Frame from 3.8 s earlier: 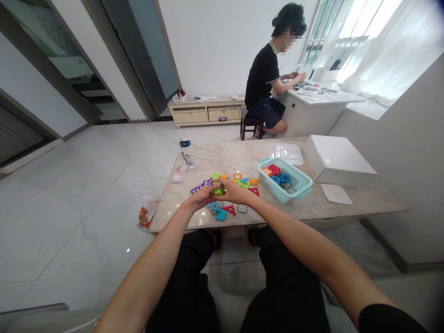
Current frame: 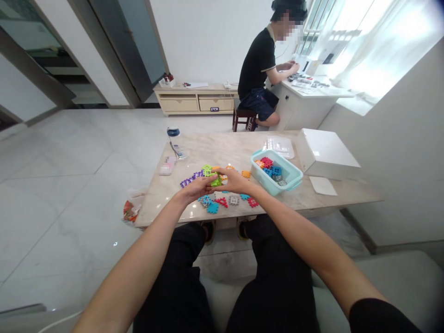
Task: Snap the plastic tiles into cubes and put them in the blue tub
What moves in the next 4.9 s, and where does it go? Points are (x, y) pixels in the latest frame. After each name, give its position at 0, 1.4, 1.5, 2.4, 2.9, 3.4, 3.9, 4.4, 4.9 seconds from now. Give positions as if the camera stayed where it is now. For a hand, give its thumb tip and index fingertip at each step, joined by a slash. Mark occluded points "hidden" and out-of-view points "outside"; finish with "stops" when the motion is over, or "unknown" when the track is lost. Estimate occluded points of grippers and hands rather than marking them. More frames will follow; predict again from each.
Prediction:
right hand: (214, 189)/(209, 174) (210, 189)/(208, 177) (211, 190)/(208, 177) (212, 187)/(212, 178) (212, 186)/(211, 175) (212, 186)/(209, 171) (215, 186)/(210, 174) (215, 185)/(214, 174) (219, 188)/(218, 175)

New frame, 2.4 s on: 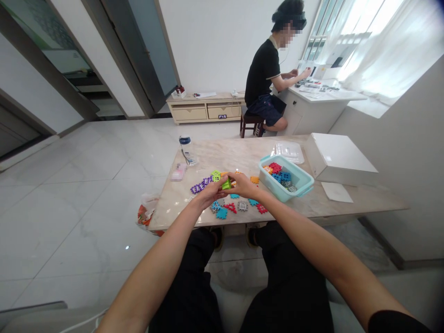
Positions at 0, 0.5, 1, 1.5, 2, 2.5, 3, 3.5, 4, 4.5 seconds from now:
lime green tile cube: (226, 184) (224, 183) (224, 183) (225, 182) (227, 181) (229, 186) (221, 183) (215, 184) (213, 186) (230, 181)
lime green square tile: hidden hidden hidden hidden hidden hidden (247, 183) (245, 183) (244, 182) (232, 175)
left hand: (228, 177)/(230, 183) (226, 176)/(228, 181) (226, 178)/(229, 181) (226, 178)/(230, 182) (228, 177)/(231, 183) (232, 183)/(229, 186) (223, 180)/(220, 182) (217, 183)/(214, 184) (216, 183)/(213, 186) (234, 177)/(228, 178)
right hand: (221, 192)/(221, 183) (221, 191)/(220, 180) (222, 191)/(218, 177) (224, 191)/(219, 179) (224, 190)/(223, 179) (228, 193)/(227, 180) (253, 182)/(251, 180) (247, 187)/(248, 180) (242, 187)/(248, 181) (231, 178)/(235, 174)

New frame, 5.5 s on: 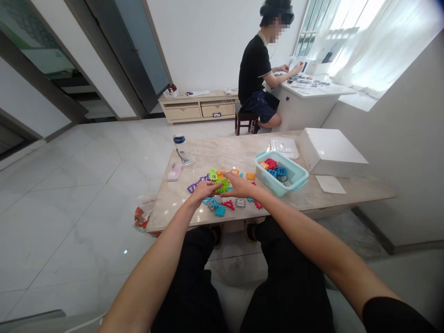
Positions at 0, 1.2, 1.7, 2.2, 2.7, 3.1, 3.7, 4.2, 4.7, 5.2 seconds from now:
left hand: (226, 184)/(220, 189) (220, 173)/(224, 177) (222, 175)/(225, 179) (222, 176)/(224, 180) (222, 177)/(225, 180) (225, 178)/(228, 183) (226, 179)/(229, 184) (225, 176)/(229, 182) (224, 175)/(227, 180) (218, 175)/(222, 177)
right hand: (221, 195)/(219, 178) (216, 190)/(215, 179) (217, 189)/(216, 179) (216, 191)/(214, 180) (217, 190)/(211, 178) (217, 191)/(211, 178) (219, 194)/(214, 177) (219, 190)/(214, 177) (220, 188)/(220, 177) (212, 190)/(212, 178)

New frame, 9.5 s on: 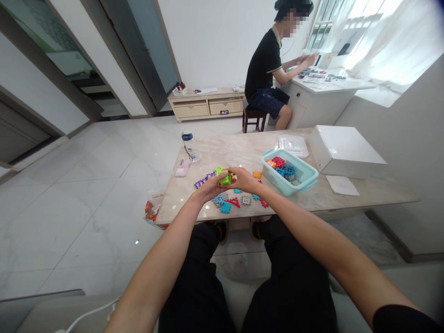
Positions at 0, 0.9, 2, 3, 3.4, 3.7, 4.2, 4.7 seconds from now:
lime green tile cube: (225, 178) (223, 178) (224, 179) (241, 171) (247, 169) (262, 171) (282, 160) (280, 160)
left hand: (228, 172)/(231, 175) (225, 173)/(228, 176) (226, 174)/(229, 177) (247, 169)/(244, 174) (254, 170)/(250, 170) (270, 175)/(265, 175) (271, 178)/(262, 172) (254, 179)/(249, 176)
right hand: (225, 186)/(224, 177) (219, 186)/(220, 178) (221, 188)/(218, 176) (237, 178)/(237, 170) (247, 179)/(248, 165) (267, 174)/(263, 173) (284, 161)/(282, 162) unknown

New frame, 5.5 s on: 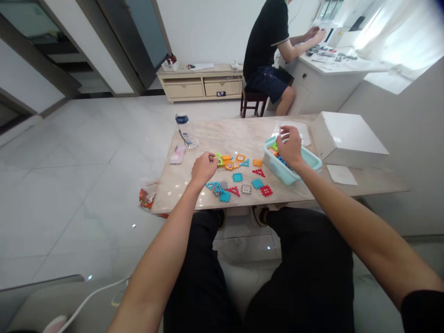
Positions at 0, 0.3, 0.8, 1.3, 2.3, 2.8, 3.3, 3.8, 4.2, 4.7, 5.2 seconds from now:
red square tile: (266, 191) (266, 191) (265, 189) (268, 186) (240, 175) (215, 175) (239, 170) (230, 173) (225, 175) stops
teal square tile: (218, 190) (218, 190) (218, 190) (218, 190) (218, 190) (218, 190) (218, 190) (218, 190) (218, 190) (217, 190) (216, 174)
left hand: (216, 160)/(215, 158) (216, 166)/(215, 164) (217, 167)/(217, 166) (222, 167)/(222, 166) (230, 175)/(227, 181) (222, 174)/(218, 180) (215, 171)/(216, 175) (208, 174)/(210, 178) (206, 176)/(208, 179) (209, 174)/(210, 177) (203, 176)/(205, 178)
right hand: (278, 138)/(279, 130) (256, 175)/(254, 175) (267, 193)/(267, 185) (266, 192)/(269, 185) (238, 182)/(241, 173) (217, 183)/(218, 176) (237, 176)/(240, 169) (230, 179)/(234, 173) (221, 178)/(224, 173) (219, 194)/(221, 188) (216, 180)/(220, 173)

